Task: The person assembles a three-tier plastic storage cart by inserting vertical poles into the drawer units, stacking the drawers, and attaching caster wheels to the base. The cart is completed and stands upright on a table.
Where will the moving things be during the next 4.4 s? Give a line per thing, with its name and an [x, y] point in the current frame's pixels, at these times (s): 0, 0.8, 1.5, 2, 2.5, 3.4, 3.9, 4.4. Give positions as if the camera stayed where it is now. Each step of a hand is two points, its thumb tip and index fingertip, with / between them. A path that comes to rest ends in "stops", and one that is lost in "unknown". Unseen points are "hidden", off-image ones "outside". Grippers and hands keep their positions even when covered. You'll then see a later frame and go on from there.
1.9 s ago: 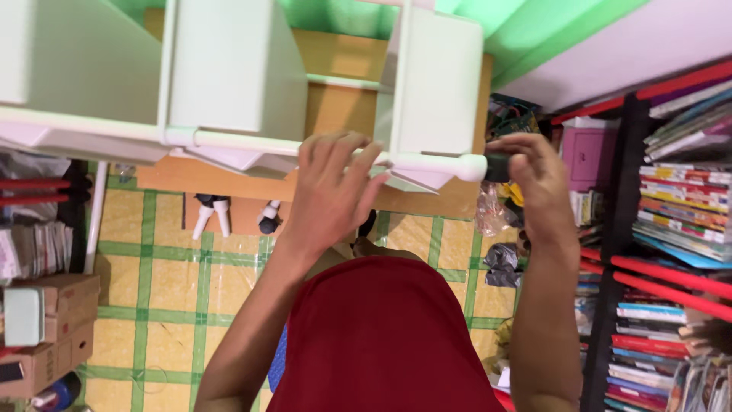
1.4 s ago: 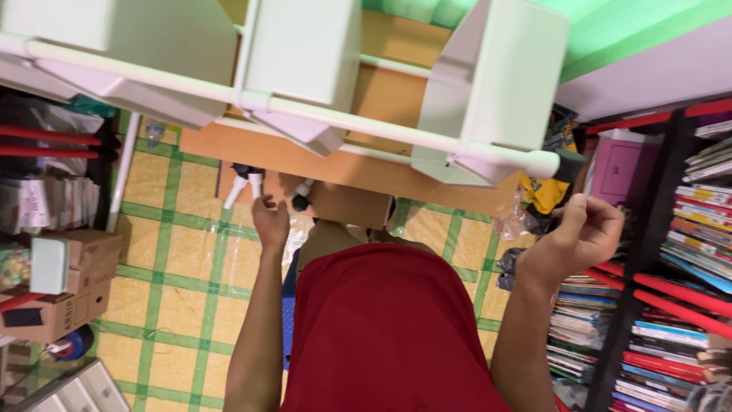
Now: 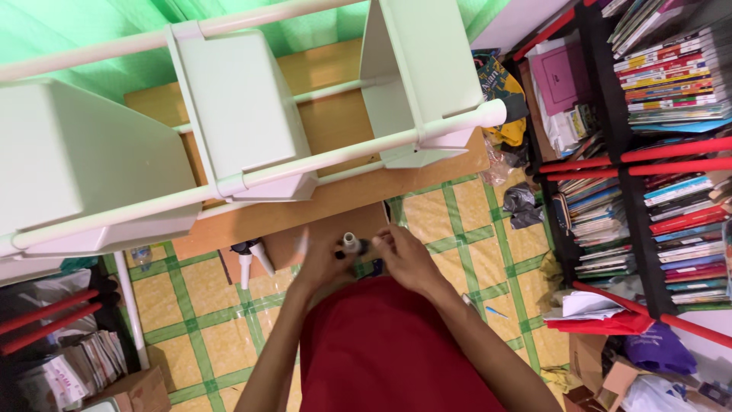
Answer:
white tiered plastic storage cart: [240, 120] [240, 120] [241, 144] [239, 145] [235, 155] stops
black caster wheel with white stem: [350, 244] [550, 54] outside outside [432, 5] outside stops
left hand: [356, 256]/[355, 238] [409, 99]/[403, 79] [387, 11]/outside [389, 11]/[390, 0] [387, 17]/outside [282, 132]/[260, 106] [175, 268]/[136, 246] [297, 252]/[273, 230]
right hand: [377, 241]/[380, 235] [552, 82]/[556, 45] outside outside [442, 5]/outside [520, 67]/[507, 58] [538, 123]/[503, 109] [415, 188]/[428, 174]

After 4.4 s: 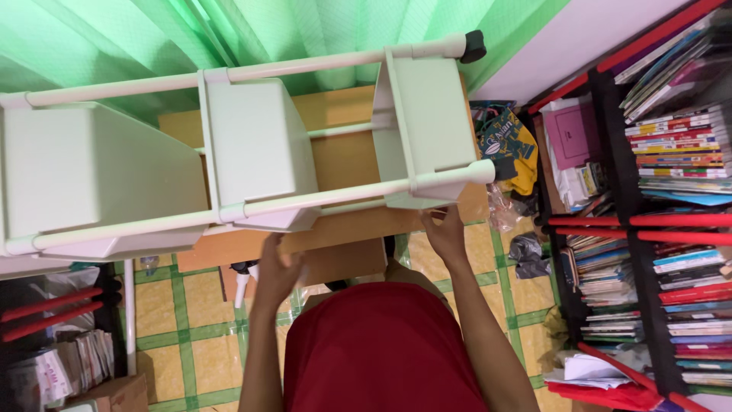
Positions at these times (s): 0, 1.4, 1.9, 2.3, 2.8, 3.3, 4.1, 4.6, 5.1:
white tiered plastic storage cart: [252, 149] [245, 141] [253, 143] [265, 144] [269, 141] [277, 149] stops
black caster wheel with white stem: [480, 172] [498, 61] [476, 26] [456, 42] [452, 37] [454, 34] hidden hidden hidden
black caster wheel with white stem: [456, 46] [454, 22] hidden hidden hidden hidden hidden hidden hidden
black caster wheel with white stem: [241, 282] hidden hidden hidden hidden hidden [257, 265] [255, 280] [357, 263]
left hand: [300, 254]/[281, 230] [257, 239]/[227, 227] [262, 238]/[230, 228] [262, 234]/[230, 224] [263, 234]/[228, 219] [240, 245]/[194, 228] [263, 282]/[248, 275] [256, 303]/[249, 297] [340, 267]/[341, 256]
right hand: [421, 212]/[435, 202] [447, 193]/[456, 169] [458, 162]/[463, 132] [457, 151]/[458, 141] [451, 148]/[460, 127] [461, 153]/[471, 137] [364, 255]/[363, 250] [368, 263]/[366, 256] [372, 251]/[371, 249]

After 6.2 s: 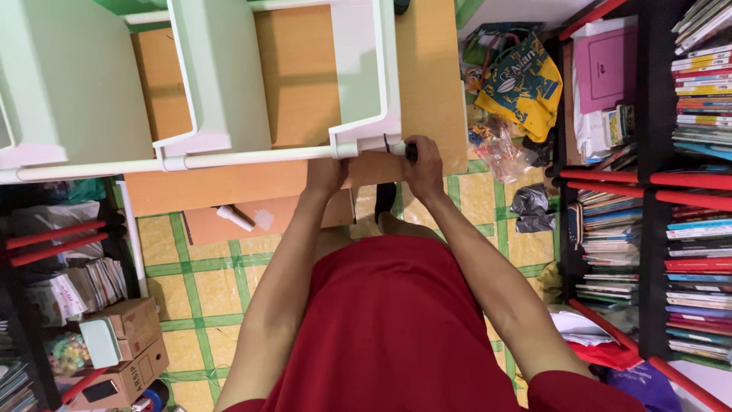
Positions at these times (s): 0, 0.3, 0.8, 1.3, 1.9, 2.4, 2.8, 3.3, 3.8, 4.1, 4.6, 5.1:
white tiered plastic storage cart: [217, 80] [213, 83] [214, 92] [213, 92] [216, 97] [209, 95] [209, 91] [195, 92] stops
black caster wheel with white stem: [231, 215] [231, 215] [231, 215] [231, 215] [231, 215] [231, 215] [231, 215] [231, 215] [220, 210] [217, 213] [279, 233] [409, 198]
left hand: [350, 152]/[348, 145] [344, 154]/[346, 147] [348, 152]/[344, 143] [353, 152]/[346, 144] [353, 149]/[340, 147] [348, 150]/[342, 143] [345, 162]/[342, 147] [252, 206]/[243, 199] [238, 214]/[226, 223] [237, 220]/[232, 225] [256, 250]/[260, 240] [301, 200]/[303, 189]
right hand: [405, 157]/[408, 140] [400, 157]/[406, 142] [399, 156]/[407, 137] [395, 154]/[401, 132] [392, 154]/[397, 138] [394, 157]/[397, 140] [390, 157]/[408, 125] [394, 163]/[408, 139] [347, 195]/[351, 187] [334, 209]/[338, 202] [294, 229]/[303, 205] [419, 196]/[419, 190]

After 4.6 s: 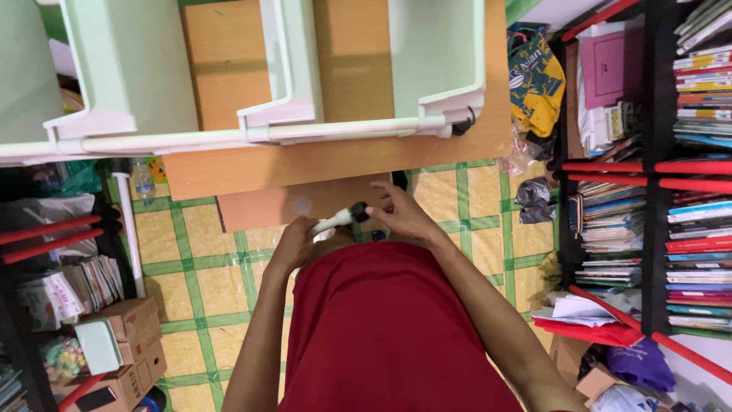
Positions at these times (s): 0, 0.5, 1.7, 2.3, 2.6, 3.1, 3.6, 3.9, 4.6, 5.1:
white tiered plastic storage cart: [274, 69] [274, 69] [288, 53] [287, 62] [292, 62] [286, 67] [289, 59] [293, 61] [267, 49] [245, 46]
black caster wheel with white stem: [343, 217] [496, 170] [510, 110] [501, 111] [501, 114] [494, 118] [492, 121] [493, 122] [488, 118] [471, 128]
left hand: [316, 236]/[318, 227] [413, 166]/[414, 155] [451, 124]/[447, 94] [446, 123]/[445, 93] [457, 125]/[447, 95] [467, 125]/[446, 99] [477, 127]/[443, 108] [481, 129]/[446, 107] [249, 135]/[243, 148] [230, 116]/[224, 125]
right hand: [371, 208]/[375, 186] [510, 165]/[506, 161] [516, 121]/[524, 99] [504, 115]/[515, 102] [504, 117]/[509, 103] [500, 121]/[499, 115] [503, 114]/[495, 132] [502, 125]/[496, 117] [466, 65]/[482, 21] [455, 84]/[452, 37]

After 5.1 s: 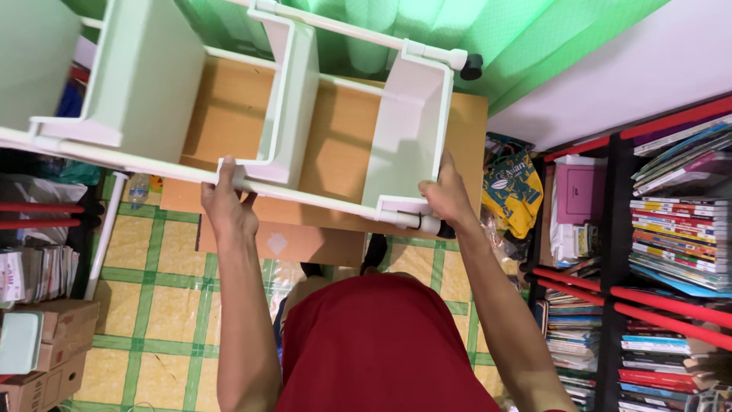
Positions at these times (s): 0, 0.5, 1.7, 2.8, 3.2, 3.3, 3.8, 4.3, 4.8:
white tiered plastic storage cart: [269, 103] [226, 107] [368, 131] [370, 134] [334, 137] [324, 138] [322, 140] [325, 138] [325, 117]
black caster wheel with white stem: [459, 61] [408, 66] hidden hidden hidden hidden hidden hidden hidden
black caster wheel with white stem: [430, 224] [391, 227] [440, 232] [398, 249] [335, 254] [320, 257] [265, 232] [263, 210] [283, 205]
left hand: [227, 160]/[222, 164] [180, 172]/[159, 166] [472, 233]/[452, 199] [454, 250]/[429, 227] [335, 243]/[306, 234] [308, 240]/[290, 228] [190, 172]/[178, 139] [166, 116]/[177, 94] [199, 124]/[197, 105]
right hand: [425, 184]/[432, 146] [394, 193]/[394, 158] [449, 177]/[449, 177] [415, 211]/[408, 206] [370, 216]/[409, 193] [367, 209]/[407, 185] [345, 218]/[348, 200] [328, 235]/[332, 209] [350, 239]/[357, 215]

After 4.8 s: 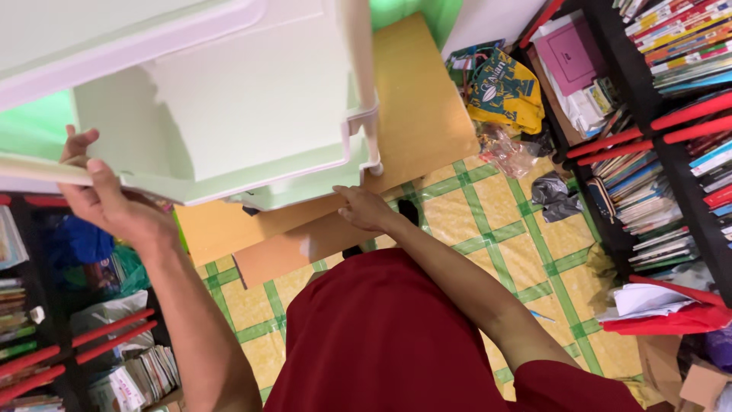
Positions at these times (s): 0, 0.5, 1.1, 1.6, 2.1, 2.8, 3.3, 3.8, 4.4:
white tiered plastic storage cart: [234, 103] [327, 86] [371, 69] [326, 83] [250, 106] [261, 101] [216, 134] [193, 134] [180, 138]
black caster wheel with white stem: [250, 208] [319, 177] [333, 178] [299, 206] [236, 229] [228, 223] [183, 259] [187, 264] [187, 264]
left hand: [96, 158]/[87, 144] [220, 117]/[218, 121] [312, 153]/[287, 138] [273, 184]/[264, 169] [202, 204]/[184, 194] [200, 185]/[199, 182] [120, 203]/[76, 181] [63, 202]/outside outside
right hand: [341, 211]/[336, 187] [398, 166]/[398, 160] [456, 115]/[467, 99] [420, 125]/[422, 117] [359, 140]/[366, 125] [362, 109]/[384, 70] [352, 96]/[345, 56] [341, 59]/[344, 18] [311, 66]/[332, 77]

